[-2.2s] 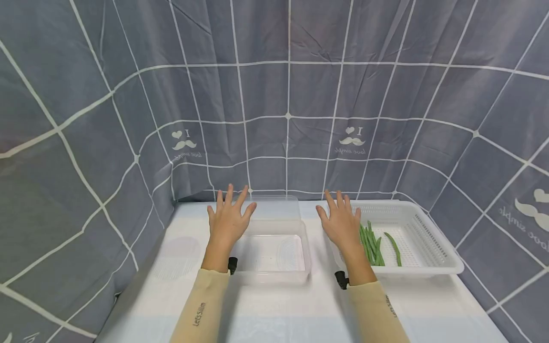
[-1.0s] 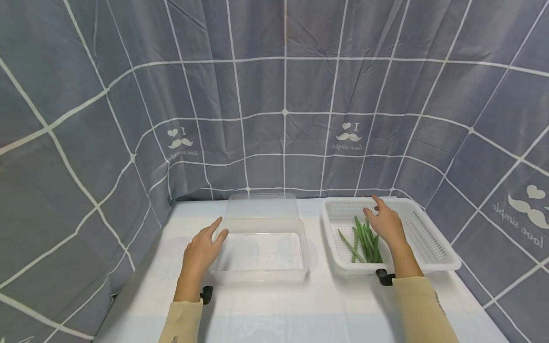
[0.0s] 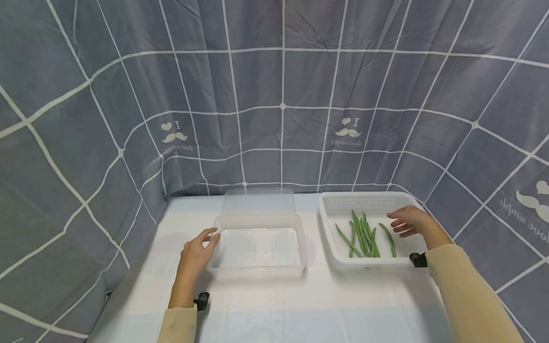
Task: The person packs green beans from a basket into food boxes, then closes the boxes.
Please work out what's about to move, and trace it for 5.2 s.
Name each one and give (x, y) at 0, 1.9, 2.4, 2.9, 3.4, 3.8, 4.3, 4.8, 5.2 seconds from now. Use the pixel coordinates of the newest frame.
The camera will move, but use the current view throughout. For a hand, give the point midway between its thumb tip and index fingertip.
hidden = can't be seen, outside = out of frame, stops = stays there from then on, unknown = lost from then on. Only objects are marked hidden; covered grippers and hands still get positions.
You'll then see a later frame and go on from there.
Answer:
green bean: (390, 238) (381, 239) (363, 221) (316, 212) (269, 232) (266, 247) (265, 256) (261, 263) (261, 263)
right hand: (389, 217) (378, 226) (356, 206) (309, 193) (255, 217) (250, 240) (251, 247) (252, 229) (296, 200)

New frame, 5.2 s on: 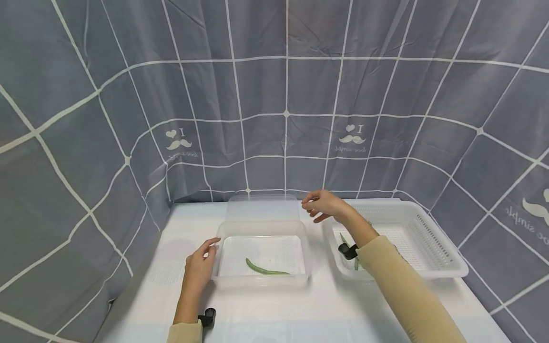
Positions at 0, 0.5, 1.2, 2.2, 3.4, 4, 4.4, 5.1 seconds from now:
green bean: hidden hidden (381, 254) (376, 248) (317, 224) (281, 246) (277, 258) (269, 267)
right hand: (300, 206) (358, 214) (381, 234) (370, 229) (309, 197) (263, 221) (252, 244) (251, 251)

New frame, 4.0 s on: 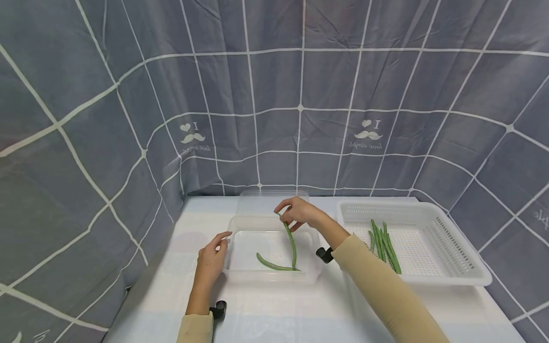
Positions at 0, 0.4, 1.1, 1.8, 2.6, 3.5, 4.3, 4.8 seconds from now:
green bean: (293, 243) (288, 254) (279, 263) stops
green bean: hidden hidden hidden hidden (391, 248) (391, 248) (388, 249) (380, 241)
right hand: (275, 217) (263, 240) (263, 247) (324, 201) (389, 224) (385, 240) (381, 237) (371, 223)

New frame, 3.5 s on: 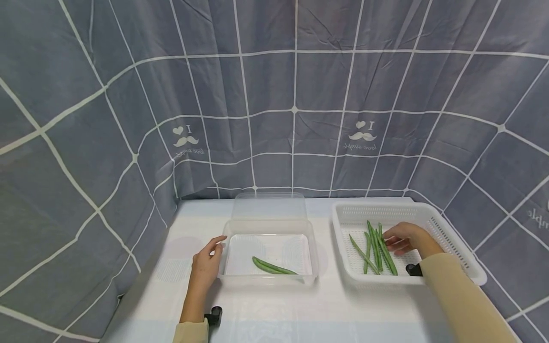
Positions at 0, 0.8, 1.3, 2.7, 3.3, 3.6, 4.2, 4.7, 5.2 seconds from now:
green bean: (386, 250) (384, 250) (376, 242) (286, 240) (281, 252) (276, 259) stops
right hand: (381, 241) (376, 238) (367, 224) (273, 225) (265, 241) (263, 241) (280, 217) (346, 205) (380, 226)

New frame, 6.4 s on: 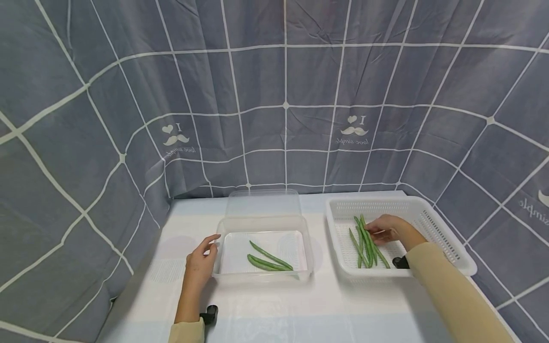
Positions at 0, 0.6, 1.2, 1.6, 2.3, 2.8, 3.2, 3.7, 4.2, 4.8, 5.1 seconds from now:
green bean: (368, 240) (364, 231) (327, 219) (289, 226) (271, 245) (265, 253) (275, 252) stops
right hand: (363, 232) (356, 218) (317, 205) (281, 214) (260, 234) (259, 237) (270, 220) (331, 199) (363, 213) (370, 226) (369, 232)

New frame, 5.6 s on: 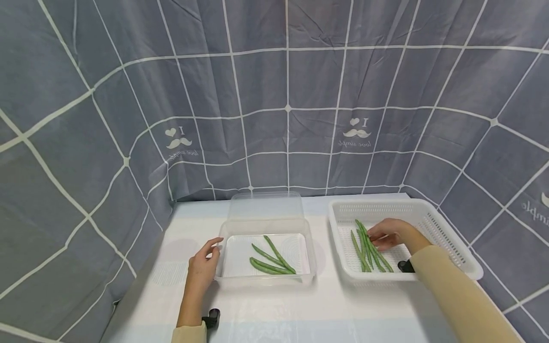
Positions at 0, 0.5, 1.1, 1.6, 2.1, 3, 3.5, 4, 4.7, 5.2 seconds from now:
green bean: (372, 247) (368, 247) (363, 242) (355, 235) (336, 225) (283, 248) (281, 260) stops
right hand: (365, 237) (361, 238) (355, 231) (343, 221) (325, 208) (269, 234) (269, 254) (272, 248) (323, 205) (363, 221)

